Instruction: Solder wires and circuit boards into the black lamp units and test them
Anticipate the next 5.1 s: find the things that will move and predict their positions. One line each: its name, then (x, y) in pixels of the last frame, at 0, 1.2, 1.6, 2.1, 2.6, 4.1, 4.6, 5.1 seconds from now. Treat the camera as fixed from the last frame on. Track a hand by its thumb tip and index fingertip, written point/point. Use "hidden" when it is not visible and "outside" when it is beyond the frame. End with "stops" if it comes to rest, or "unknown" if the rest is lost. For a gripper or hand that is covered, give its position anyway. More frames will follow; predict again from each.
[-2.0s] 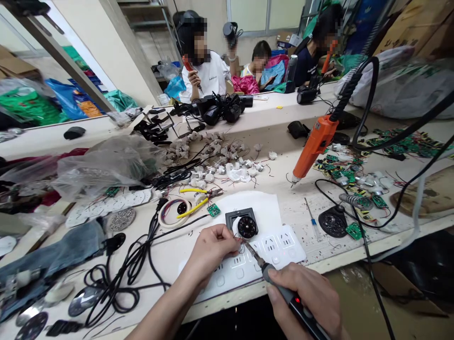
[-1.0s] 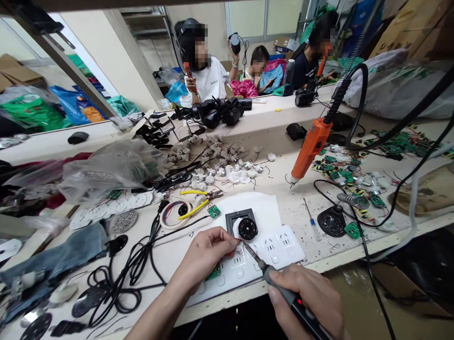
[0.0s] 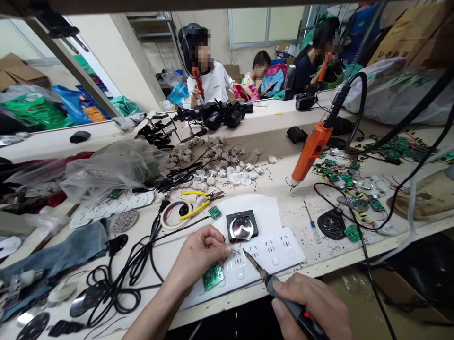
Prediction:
soldering iron: (285, 298) (264, 283) (265, 282) (263, 279) (262, 282) hidden hidden (271, 269)
left hand: (235, 246)/(224, 243) (230, 244)/(230, 248) (232, 244)/(231, 248) (229, 246)/(231, 248) (229, 246)/(231, 248) (230, 241)/(228, 244) (232, 237)/(226, 239) (211, 277)/(216, 252)
right hand: (282, 296)/(277, 292) (260, 278)/(256, 274) (259, 276)/(256, 271) (257, 274)/(254, 269) (256, 276)/(250, 272) unknown

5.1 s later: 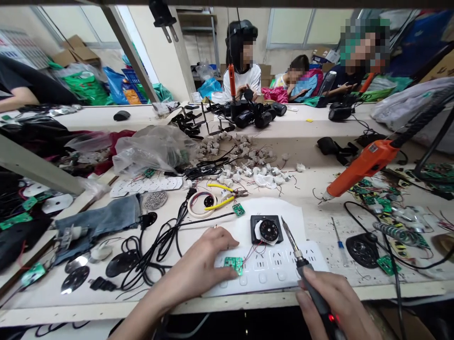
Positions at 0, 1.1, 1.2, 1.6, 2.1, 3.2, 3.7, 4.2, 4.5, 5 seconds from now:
soldering iron: (309, 281) (287, 236) (287, 234) (286, 232) (303, 245) (300, 254) (297, 252) (292, 256) (289, 258) (287, 265)
small green circuit board: (233, 265) (246, 259) (247, 259) (248, 257) (258, 255) (267, 250) (267, 253) (258, 255) (253, 257) (245, 267)
motor with perforated black disc: (267, 230) (265, 220) (265, 220) (262, 223) (270, 223) stops
black power cord with plug: (157, 249) (157, 249) (157, 249) (157, 249) (157, 249) (157, 249) (157, 249) (157, 249) (157, 249) (147, 262)
left hand: (235, 272)/(240, 248) (259, 274)/(249, 259) (258, 272)/(250, 259) (258, 268)/(252, 249) (272, 263)/(256, 250) (238, 227)/(233, 221) (201, 176)/(202, 179) (207, 170)/(206, 171) (170, 235)/(176, 237) (171, 252)/(175, 259)
right hand: (304, 289)/(303, 275) (270, 232)/(273, 214) (270, 229)/(274, 212) (271, 231)/(272, 213) (287, 239)/(288, 221) (281, 246)/(285, 238) (279, 250)/(280, 242) unknown

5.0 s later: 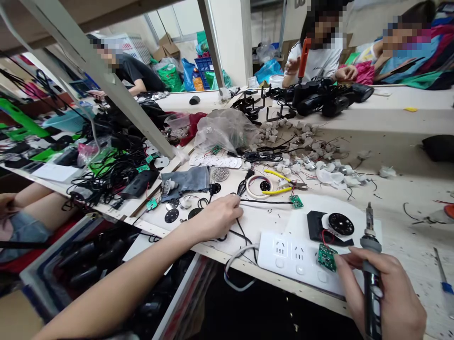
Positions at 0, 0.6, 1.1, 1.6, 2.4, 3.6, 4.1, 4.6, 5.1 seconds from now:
soldering iron: (372, 274) (370, 271) (358, 264) (344, 257) (359, 275) (344, 265) (365, 281) (397, 312) (406, 331)
small green circuit board: (326, 257) (326, 255) (323, 246) (321, 242) (327, 247) hidden (324, 246) stops
black power cord with plug: (216, 219) (230, 210) (232, 202) (230, 205) (235, 216) (246, 211) (250, 213) (262, 215) (281, 217)
left hand: (233, 217)/(235, 224) (240, 190)/(247, 188) (255, 222)/(264, 227) (261, 230)/(273, 231) (299, 234)/(302, 238) (315, 252)/(304, 254) (316, 250)/(307, 251) (313, 249)/(309, 254) (318, 253)/(311, 257)
right hand: (339, 254)/(350, 249) (341, 254)/(349, 247) (342, 247)/(341, 237) (340, 247)/(330, 230) (344, 256)/(339, 244) (324, 250)/(324, 243) (342, 266)/(341, 259) (381, 324)/(368, 287) outside/(380, 304)

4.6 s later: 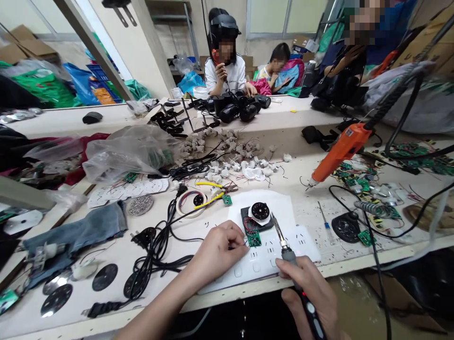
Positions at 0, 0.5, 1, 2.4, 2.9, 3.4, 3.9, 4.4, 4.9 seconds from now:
soldering iron: (294, 274) (302, 285) (301, 282) hidden hidden hidden (280, 212) (273, 193) (274, 218)
small green circuit board: (254, 239) (254, 239) (254, 234) (251, 220) (255, 224) (258, 222) (254, 222) (258, 215) (257, 213)
motor with perforated black disc: (260, 212) (260, 212) (260, 212) (260, 212) (260, 212) (260, 212) (266, 207) (261, 188) (243, 194)
black power cord with plug: (156, 253) (161, 251) (160, 249) (158, 246) (157, 247) (159, 246) (157, 246) (160, 239) (162, 239)
left hand: (246, 249)/(243, 256) (248, 251)/(243, 258) (249, 250)/(246, 258) (246, 228)/(248, 233) (249, 233)/(248, 241) (250, 234)/(248, 242) (249, 233)/(251, 239) stops
right hand: (287, 291)/(277, 264) (297, 300)/(286, 274) (295, 296)/(286, 274) unknown

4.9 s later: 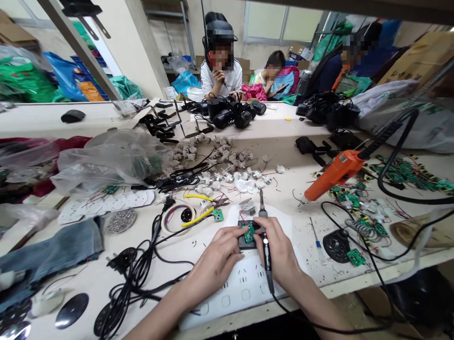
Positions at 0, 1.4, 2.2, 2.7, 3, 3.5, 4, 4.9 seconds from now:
soldering iron: (266, 241) (252, 249) (249, 251) (249, 253) (261, 263) (283, 302) (272, 302) (265, 308)
small green circuit board: (249, 233) (237, 244) (235, 246) stops
black square plastic base: (250, 235) (250, 235) (250, 235) (237, 246) (237, 246) stops
left hand: (241, 253)/(239, 262) (232, 246)/(234, 253) (221, 256)/(225, 261) (222, 261)/(226, 269) (219, 260)/(222, 265) stops
right hand: (262, 233)/(253, 219) (249, 238)/(240, 229) (246, 240)/(234, 231) (244, 241)/(233, 234) (245, 248)/(243, 239) (277, 309)/(271, 287) (261, 300)/(253, 287) (258, 307)/(246, 294)

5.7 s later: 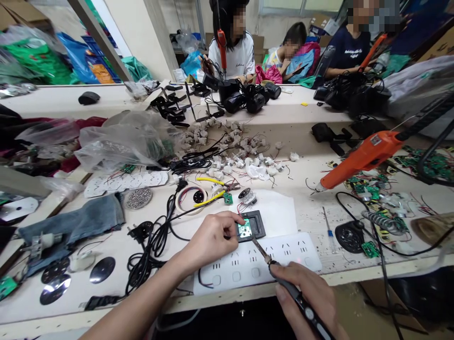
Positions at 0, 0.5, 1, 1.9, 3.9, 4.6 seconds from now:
soldering iron: (289, 287) (290, 287) (286, 282) (275, 281) hidden hidden
small green circuit board: (244, 229) (245, 227) (245, 229) (245, 229) (245, 229) (218, 207)
black power cord with plug: (153, 244) (154, 243) (154, 244) (155, 242) (155, 247) (145, 236)
left hand: (231, 239)/(233, 245) (237, 236)/(239, 243) (234, 235)/(231, 245) (232, 236)/(228, 244) (165, 266)/(176, 265) (144, 213)/(143, 217)
right hand: (283, 286)/(273, 272) (284, 288)/(275, 272) (277, 282)/(268, 268) (266, 279)/(254, 268) unknown

